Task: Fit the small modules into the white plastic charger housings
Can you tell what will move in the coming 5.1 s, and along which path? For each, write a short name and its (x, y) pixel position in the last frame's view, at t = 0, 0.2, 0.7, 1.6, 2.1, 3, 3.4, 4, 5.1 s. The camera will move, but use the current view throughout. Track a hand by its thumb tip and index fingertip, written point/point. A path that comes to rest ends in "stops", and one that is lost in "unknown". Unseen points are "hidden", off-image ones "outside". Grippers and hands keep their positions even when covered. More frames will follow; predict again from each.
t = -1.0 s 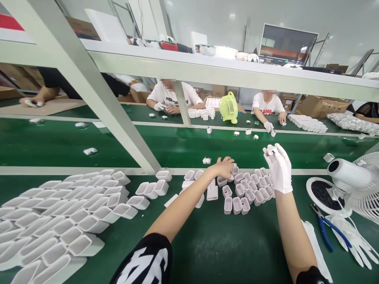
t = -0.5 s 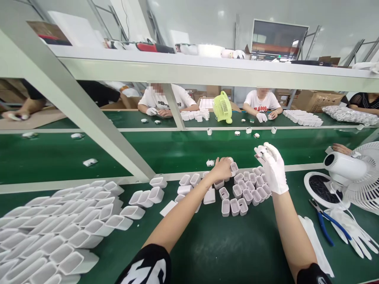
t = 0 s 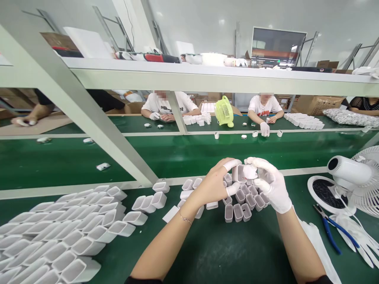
small white charger module: (250, 171) (245, 175) (241, 181) (244, 191) (242, 190) (238, 187) (226, 177) (208, 194) (210, 213)
white plastic charger housing: (239, 173) (231, 177) (223, 185) (228, 194) (229, 195) (240, 192) (228, 178) (206, 197) (199, 224)
left hand: (234, 181)/(241, 167) (232, 183)/(239, 167) (228, 185)/(237, 171) (229, 192)/(242, 175) (231, 192)/(242, 177) (233, 192)/(241, 180) (228, 181)/(231, 165) (205, 216)/(210, 173) (200, 228)/(217, 181)
right hand: (252, 179)/(252, 163) (247, 184)/(247, 168) (244, 191)/(241, 175) (250, 199)/(242, 187) (246, 196)/(239, 183) (232, 190)/(228, 171) (250, 150)/(247, 151) (254, 168)/(248, 161) (242, 189)/(228, 192)

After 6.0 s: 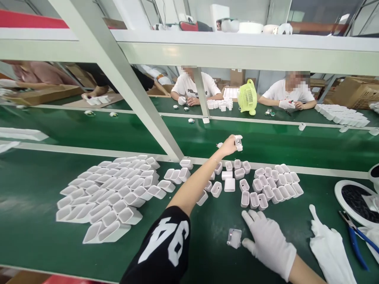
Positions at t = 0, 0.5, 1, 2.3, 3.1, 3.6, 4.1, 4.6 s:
white plastic charger housing: (238, 143) (336, 163) stops
small white charger module: (220, 145) (229, 144) (254, 151) hidden (268, 197) (266, 194) (271, 196) (259, 181)
white plastic charger housing: hidden hidden hidden hidden (253, 190) (262, 198) (273, 202) hidden
left hand: (244, 145)/(244, 139) (232, 147)/(232, 141) (250, 158)/(252, 150) (258, 176)/(260, 162) (249, 189)/(257, 176) (258, 197)/(263, 179) (259, 200)/(267, 183) (254, 190)/(255, 167)
right hand: (249, 238)/(244, 212) (243, 243)/(238, 223) (261, 181)/(260, 162) (284, 178)/(284, 156) (261, 206)/(264, 176) (256, 192)/(250, 165) (253, 188)/(251, 170) (282, 177)/(284, 153)

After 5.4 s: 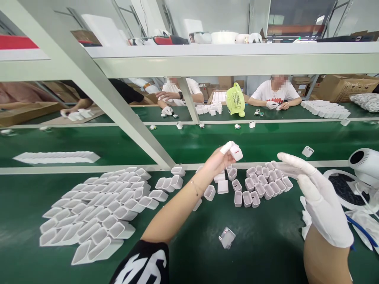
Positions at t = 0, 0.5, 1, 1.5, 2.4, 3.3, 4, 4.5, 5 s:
small white charger module: (227, 237) (227, 237) (230, 237) (254, 197) (235, 196) (239, 191) (236, 196) (239, 199) hidden
white plastic charger housing: (236, 152) (220, 154) (324, 147) stops
white plastic charger housing: hidden (222, 168) (225, 173) (231, 184) (229, 191) (237, 192) (234, 196) (238, 199) (230, 178)
left hand: (233, 139)/(238, 147) (221, 158)/(225, 149) (224, 171)/(229, 167) (231, 192)/(238, 175) (228, 199)/(238, 179) (237, 200)/(245, 179) (236, 209)/(244, 185) (243, 209)/(251, 191) (228, 171)/(234, 163)
right hand: (295, 175)/(283, 158) (240, 246)/(233, 228) (235, 244)/(226, 231) (255, 207)/(257, 184) (239, 201)/(233, 193) (230, 202)/(236, 166) (238, 199)/(234, 171) (234, 200)/(235, 179) (272, 174)/(270, 153)

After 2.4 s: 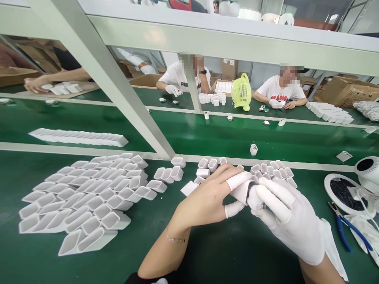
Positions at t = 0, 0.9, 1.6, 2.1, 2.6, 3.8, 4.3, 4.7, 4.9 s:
white plastic charger housing: (244, 190) (251, 191) (251, 196) (252, 199) (246, 176) (246, 150) (279, 150) stops
left hand: (242, 198)/(256, 179) (252, 200)/(261, 179) (252, 211)/(261, 185) (256, 209)/(266, 192) (246, 169)/(247, 161) (249, 151)/(249, 140) unknown
right hand: (257, 202)/(251, 193) (246, 203)/(249, 164) (259, 201)/(248, 169) (248, 200)/(248, 177) (294, 177)/(289, 153) (324, 191)/(318, 162) (303, 186)/(289, 177) (295, 186)/(282, 172) (296, 186)/(286, 174)

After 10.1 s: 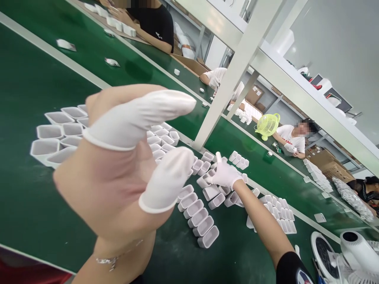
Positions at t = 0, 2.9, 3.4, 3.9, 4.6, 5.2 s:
white plastic charger housing: hidden (302, 228) (293, 209) (277, 229) (258, 252) (328, 265)
small white charger module: hidden hidden hidden hidden (316, 206) (318, 231)
right hand: (208, 180)/(217, 152) (310, 232)/(302, 229) (301, 224)/(295, 221) (320, 213)/(318, 217) (314, 197)/(316, 216) (308, 217)/(305, 234)

